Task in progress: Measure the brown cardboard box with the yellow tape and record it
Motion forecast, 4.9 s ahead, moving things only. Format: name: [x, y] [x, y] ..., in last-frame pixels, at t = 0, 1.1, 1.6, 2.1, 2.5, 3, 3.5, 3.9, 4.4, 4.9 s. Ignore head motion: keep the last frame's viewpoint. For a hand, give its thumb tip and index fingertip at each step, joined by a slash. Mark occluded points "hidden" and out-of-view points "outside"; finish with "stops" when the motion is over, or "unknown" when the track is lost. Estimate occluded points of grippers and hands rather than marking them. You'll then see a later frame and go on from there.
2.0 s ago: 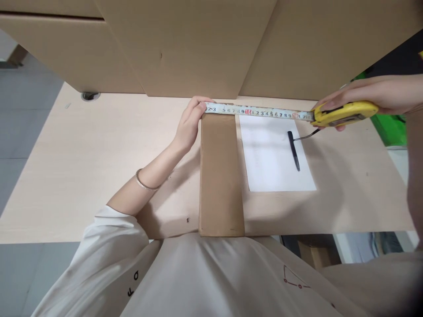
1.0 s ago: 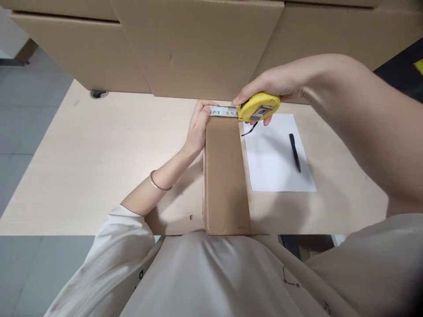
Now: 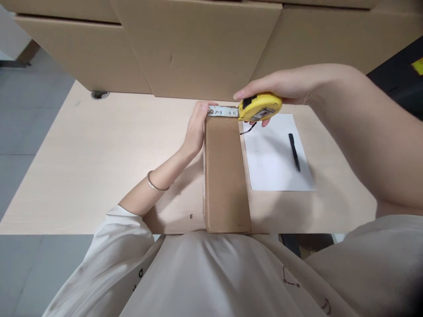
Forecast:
brown cardboard box: [226, 171] [206, 166] [213, 170] [218, 172] stops
yellow tape measure: [260, 107] [262, 108] [239, 144] [225, 154] stops
black pen: [294, 152] [294, 152] [294, 152] [294, 152] [293, 149] [288, 148] [273, 153] [275, 166] [281, 172] [281, 173]
white sheet of paper: [277, 152] [277, 152] [277, 152] [277, 152] [277, 152] [277, 152] [267, 156] stops
left hand: [205, 97]/[214, 107] [196, 131]/[204, 132] unknown
right hand: [229, 99]/[235, 114] [244, 90]/[246, 99] [234, 131]/[231, 141] [231, 137]/[225, 137] [289, 145]/[299, 152] [284, 141]/[284, 154] [268, 154]/[269, 162] [252, 162]/[254, 167] [246, 175]/[255, 176] [248, 175]/[256, 176]

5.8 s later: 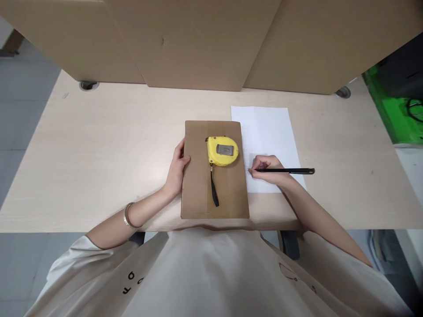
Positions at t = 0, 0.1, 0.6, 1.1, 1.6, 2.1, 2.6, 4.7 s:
yellow tape measure: [223, 151] [223, 151] [223, 151] [223, 151] [223, 151] [223, 151] [220, 150] [266, 132]
black pen: [283, 171] [283, 170] [282, 172] [286, 169] [284, 169] [274, 148] [287, 162] [287, 162]
left hand: [189, 156]/[189, 139] [189, 156]/[189, 139] [189, 156]/[189, 139] [189, 156]/[189, 139] [189, 156]/[189, 139] [189, 155]/[189, 138] [188, 156]/[189, 139] [188, 116]/[179, 131]
right hand: [247, 172]/[257, 173] [248, 172]/[257, 173] [246, 174]/[256, 174] [248, 172]/[259, 173] [245, 173]/[258, 173] [268, 155]/[281, 168] [206, 157]/[222, 144] [248, 126]/[258, 134]

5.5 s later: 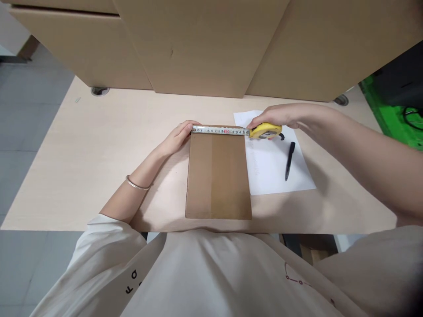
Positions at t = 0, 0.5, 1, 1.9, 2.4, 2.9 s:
yellow tape measure: [265, 131] [267, 130] [267, 134] [273, 146] [301, 205] [263, 147]
left hand: [194, 122]/[202, 127] [194, 121]/[201, 127] [176, 129]/[186, 133] unknown
right hand: [243, 130]/[252, 134] [245, 128]/[256, 134] [248, 127]/[253, 135] [265, 129]/[259, 141] [293, 180]/[281, 193] [235, 140]/[260, 149]

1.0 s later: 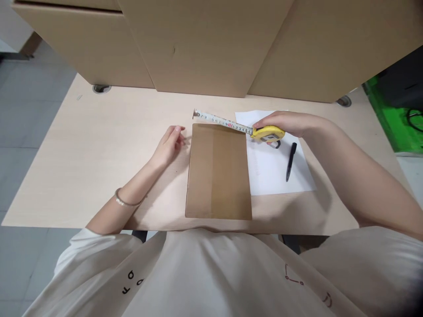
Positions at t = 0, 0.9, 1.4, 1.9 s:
yellow tape measure: [268, 134] [274, 146] [301, 205] [264, 147]
right hand: [249, 127]/[253, 135] [266, 129]/[260, 141] [294, 180]/[281, 193] [236, 139]/[261, 149]

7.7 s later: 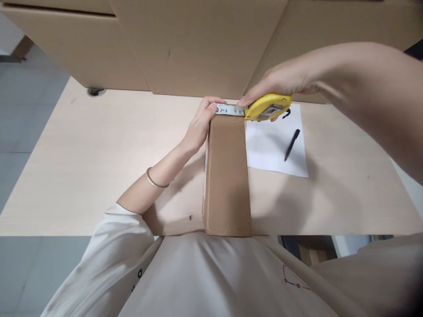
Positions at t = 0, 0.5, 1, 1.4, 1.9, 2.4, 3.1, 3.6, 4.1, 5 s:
brown cardboard box: [228, 172] [213, 167] [216, 170] [218, 173] stops
yellow tape measure: [268, 107] [273, 106] [238, 159] [231, 157] stops
black pen: [292, 144] [292, 144] [292, 144] [292, 144] [292, 144] [292, 144] [287, 161] [282, 154] [285, 181] [284, 167]
white sheet of paper: [276, 139] [276, 139] [276, 139] [276, 139] [278, 136] [271, 156] stops
left hand: [217, 98]/[222, 104] [210, 130]/[201, 115] [190, 147]/[195, 136] [197, 155]/[194, 138] [196, 155]/[192, 139] [196, 155]/[191, 139] [196, 156]/[195, 140] stops
right hand: [232, 107]/[248, 114] [254, 117]/[252, 114] [233, 147]/[236, 147] [231, 142]/[227, 152] [251, 163]/[249, 150] [252, 194]/[242, 177] [281, 166]/[286, 172] [264, 167]/[268, 171] [247, 182]/[257, 180] [251, 172]/[261, 178]

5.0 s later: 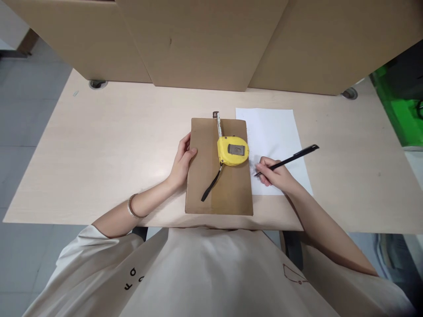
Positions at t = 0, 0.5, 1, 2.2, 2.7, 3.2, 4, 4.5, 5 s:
brown cardboard box: [219, 166] [220, 166] [220, 167] [219, 166] [219, 166] [220, 166] [204, 152] [214, 149] [219, 160]
yellow tape measure: [233, 151] [233, 151] [233, 151] [233, 151] [233, 150] [235, 151] [262, 111] [307, 164] [297, 163]
black pen: [288, 160] [288, 174] [288, 174] [281, 144] [291, 153] stops
left hand: [197, 147]/[195, 135] [196, 147]/[195, 134] [196, 147]/[195, 134] [196, 148]/[194, 134] [196, 147]/[195, 134] [198, 147]/[196, 133] [169, 182]/[162, 159] [174, 145]/[165, 121] [185, 154]/[181, 123]
right hand: [252, 166]/[263, 173] [250, 177]/[261, 180] [250, 178]/[261, 181] [274, 155]/[282, 169] [227, 159]/[239, 140] [223, 165]/[234, 133] [258, 108]/[248, 109] [295, 164]/[289, 150] [302, 158]/[284, 148]

